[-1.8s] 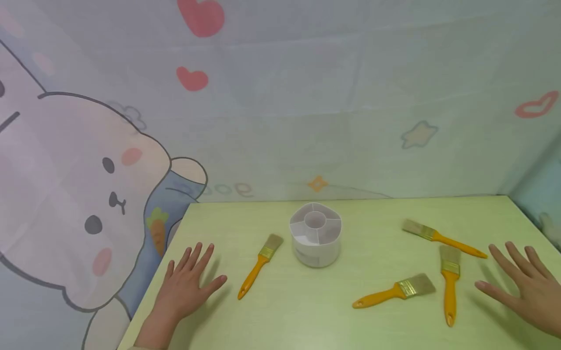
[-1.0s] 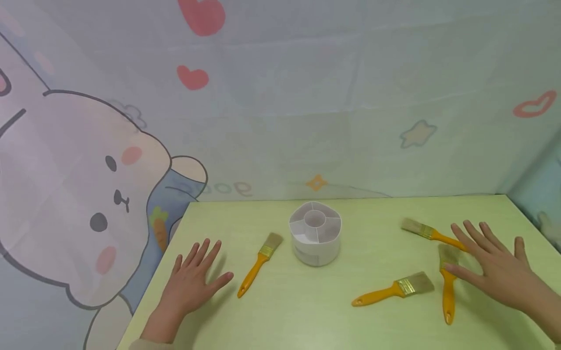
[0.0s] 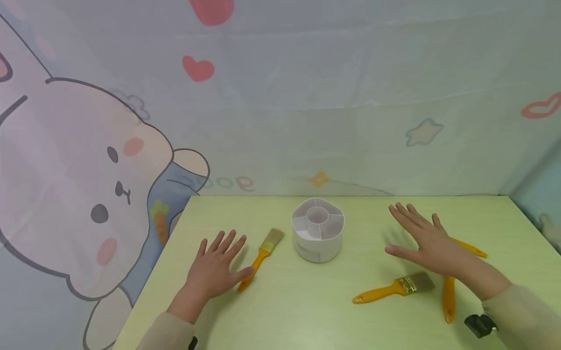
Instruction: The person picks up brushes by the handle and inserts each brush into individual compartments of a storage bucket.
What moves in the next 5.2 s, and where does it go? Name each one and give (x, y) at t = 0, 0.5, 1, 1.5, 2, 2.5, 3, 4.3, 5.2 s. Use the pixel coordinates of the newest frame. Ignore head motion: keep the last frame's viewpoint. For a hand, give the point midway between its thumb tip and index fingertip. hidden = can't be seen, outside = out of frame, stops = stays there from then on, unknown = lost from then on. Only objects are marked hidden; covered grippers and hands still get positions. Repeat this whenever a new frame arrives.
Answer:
narrow paintbrush with orange handle: (262, 255) (262, 255) (262, 255) (264, 253) (265, 254) (265, 255) (263, 255) (263, 257) (267, 224)
left hand: (249, 248) (256, 250) (259, 251) (261, 252) (261, 251) (262, 252) (259, 250) (256, 252) (265, 224)
right hand: (381, 223) (357, 220) (343, 218) (333, 218) (331, 218) stops

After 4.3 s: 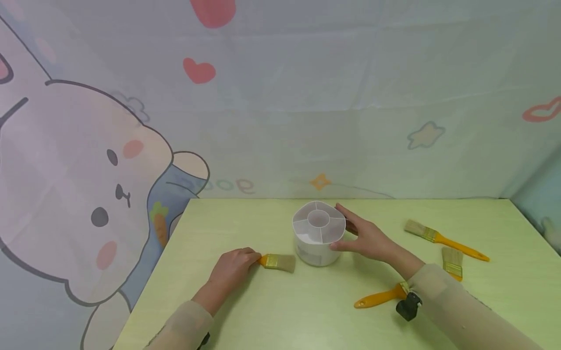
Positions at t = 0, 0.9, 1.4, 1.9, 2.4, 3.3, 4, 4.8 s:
narrow paintbrush with orange handle: (263, 261) (267, 228) (287, 198) (298, 187) (303, 181) (304, 192) (307, 198) (311, 195)
left hand: (256, 255) (265, 227) (283, 201) (295, 189) (300, 184) (301, 195) (304, 200) (307, 200)

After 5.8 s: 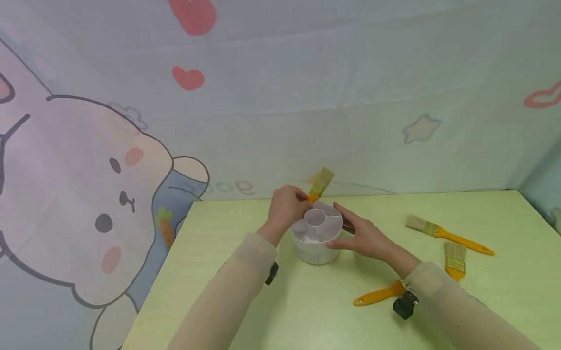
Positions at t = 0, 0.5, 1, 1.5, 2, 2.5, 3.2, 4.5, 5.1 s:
left hand: (306, 201) (302, 198) (293, 199) (286, 207) (286, 215) (289, 222) (292, 224) (297, 223) (297, 223)
right hand: (326, 220) (326, 220) (326, 220) (326, 221) (327, 220) (326, 221) (328, 221) (385, 247) (395, 283)

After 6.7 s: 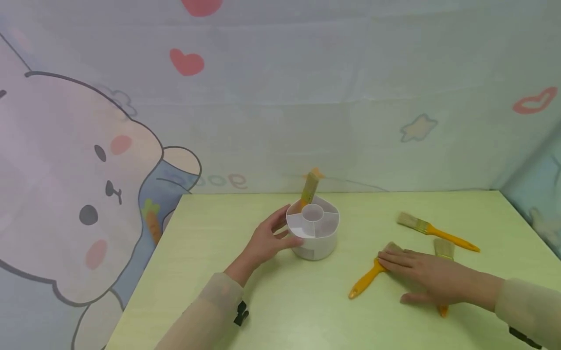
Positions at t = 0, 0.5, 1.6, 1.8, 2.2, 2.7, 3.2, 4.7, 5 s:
wide paintbrush with orange handle: (379, 266) (375, 258) (374, 262) (373, 259) (373, 257) (373, 257) (374, 257) stops
right hand: (380, 273) (375, 260) (369, 261) (369, 259) (370, 248) (366, 255) (369, 255) (372, 247) (370, 248)

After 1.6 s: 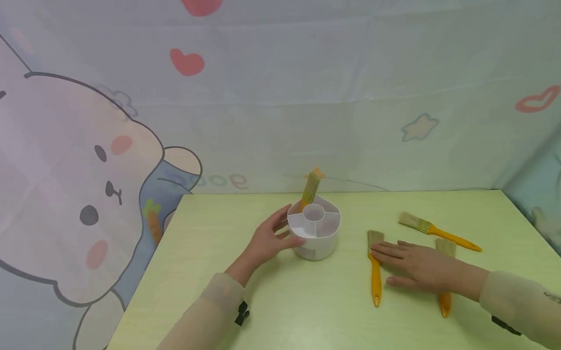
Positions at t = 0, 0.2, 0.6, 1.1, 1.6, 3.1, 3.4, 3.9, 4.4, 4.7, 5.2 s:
wide paintbrush with orange handle: (375, 262) (374, 259) (374, 257) (374, 257) (376, 257) (377, 252) (377, 254) (376, 254) (375, 237) (365, 218) (335, 195)
right hand: (371, 261) (370, 259) (372, 248) (367, 255) (370, 255) (373, 247) (371, 247) (373, 247) (371, 235) (359, 218) (331, 198)

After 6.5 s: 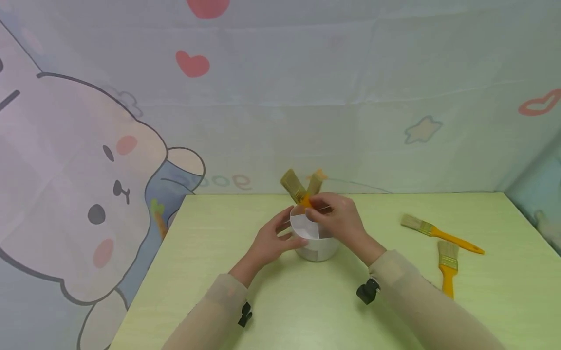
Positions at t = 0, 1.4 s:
wide paintbrush with orange handle: (305, 201) (311, 211)
right hand: (305, 205) (318, 203)

